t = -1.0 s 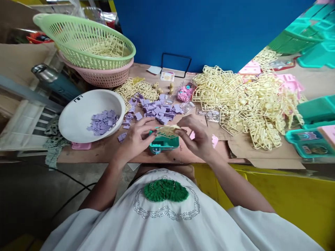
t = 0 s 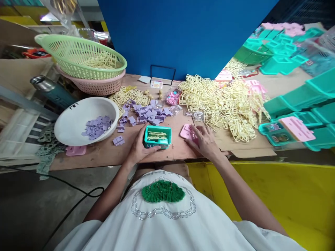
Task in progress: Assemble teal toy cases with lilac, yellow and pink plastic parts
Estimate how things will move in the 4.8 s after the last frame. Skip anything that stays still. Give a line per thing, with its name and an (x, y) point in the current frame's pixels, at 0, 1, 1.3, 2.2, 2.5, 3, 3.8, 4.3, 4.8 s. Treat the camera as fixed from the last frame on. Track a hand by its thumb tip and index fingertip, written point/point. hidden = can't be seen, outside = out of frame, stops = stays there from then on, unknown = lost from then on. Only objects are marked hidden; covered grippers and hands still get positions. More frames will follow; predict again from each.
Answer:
teal toy case: (158, 137) (151, 142) (159, 144) (163, 147) (163, 147) (168, 143) (177, 145) (307, 141) (274, 137)
pink case lid: (189, 132) (153, 136) (158, 136) (163, 138) (162, 138) (174, 132) (185, 133) (327, 135) (280, 130)
left hand: (159, 147)/(148, 123) (159, 147)/(151, 125) (151, 135)/(154, 128) (160, 139)/(157, 126) (161, 154)/(152, 125) (164, 154)/(159, 126) (172, 153)/(166, 127) (167, 146)/(164, 132) (166, 145)/(164, 135)
right hand: (187, 139)/(190, 126) (155, 145)/(150, 128) (165, 135)/(163, 128) (173, 120)/(171, 107) (156, 142)/(150, 119) (173, 144)/(168, 128) (184, 146)/(178, 129) (308, 139)/(330, 129) (266, 133)/(282, 128)

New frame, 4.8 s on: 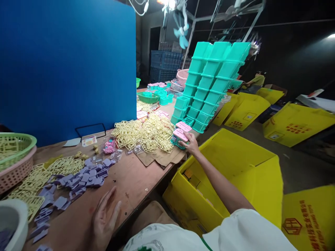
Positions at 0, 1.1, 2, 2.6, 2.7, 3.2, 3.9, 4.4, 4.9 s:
teal toy case: hidden (181, 103) (105, 206) (107, 199) (107, 199) (103, 199) stops
bunch of yellow plastic part frames: hidden hidden hidden hidden hidden (126, 142) (125, 156) (134, 154) (136, 185)
left hand: (118, 201)/(114, 189) (117, 202)/(117, 192) (98, 226)/(97, 211) (107, 210)/(89, 194) (108, 210)/(88, 194) (102, 217)/(78, 208) (132, 204)/(133, 192) (140, 194)/(135, 181) (135, 181)/(136, 178)
right hand: (178, 140)/(182, 132) (180, 101)/(180, 100) (121, 209)/(110, 181) (127, 170)/(123, 158) (134, 154)/(133, 150) (130, 142)/(126, 140) (133, 155)/(131, 158) (131, 159)/(131, 162) (150, 144)/(155, 140)

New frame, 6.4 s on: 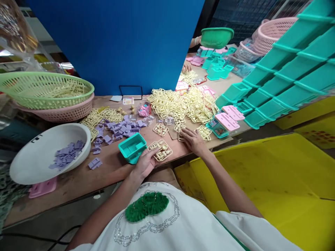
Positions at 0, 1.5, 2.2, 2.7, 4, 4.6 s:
bunch of yellow plastic part frames: (160, 150) (157, 158) (156, 158) (157, 160) (150, 156) (146, 154)
thin yellow plastic frame: hidden hidden hidden hidden (158, 129) (152, 152)
left hand: (161, 149)/(160, 145) (155, 156)/(161, 148) (156, 160)/(161, 151) (154, 160)/(161, 153) (150, 159)/(152, 146) (149, 160)/(146, 142)
right hand: (182, 138)/(178, 133) (165, 100)/(165, 95) (137, 106)/(135, 101) unknown

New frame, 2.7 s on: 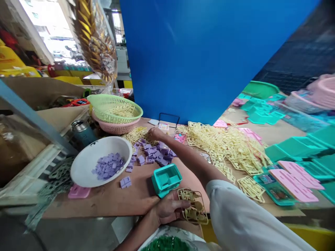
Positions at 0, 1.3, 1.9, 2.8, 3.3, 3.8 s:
bunch of yellow plastic part frames: (193, 206) (189, 201) (185, 196) (189, 200) (185, 191) (166, 178)
thin yellow plastic frame: hidden (204, 171) (192, 195) (193, 198) (186, 190) (166, 177)
left hand: (191, 205)/(195, 197) (190, 204)/(189, 186) (190, 206)/(184, 178) (176, 182)/(186, 184) (185, 201)/(176, 182) (164, 188)/(156, 165)

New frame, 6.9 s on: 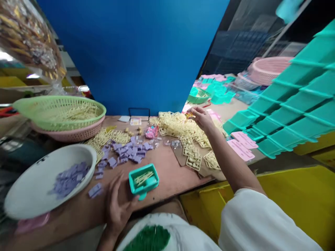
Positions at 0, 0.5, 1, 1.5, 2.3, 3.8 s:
small clear packet with orange part: (188, 114) (139, 168) (140, 174) hidden hidden hidden
small printed sticker sheet: hidden (134, 124) (134, 124) (134, 124) (132, 123) (138, 169)
right hand: (189, 106)/(191, 111) (139, 173)/(138, 168) (143, 171)/(142, 174) (149, 149)/(146, 151) (126, 122)/(127, 118) (145, 173)/(134, 166)

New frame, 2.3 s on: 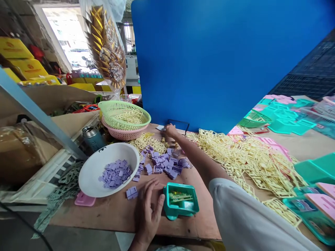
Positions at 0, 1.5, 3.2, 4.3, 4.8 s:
small printed sticker sheet: (169, 135) (186, 190) (180, 195) stops
right hand: (163, 132)/(164, 128) (196, 200)/(184, 186) (188, 191)/(185, 196) (159, 145)/(160, 143) (161, 145)/(162, 139)

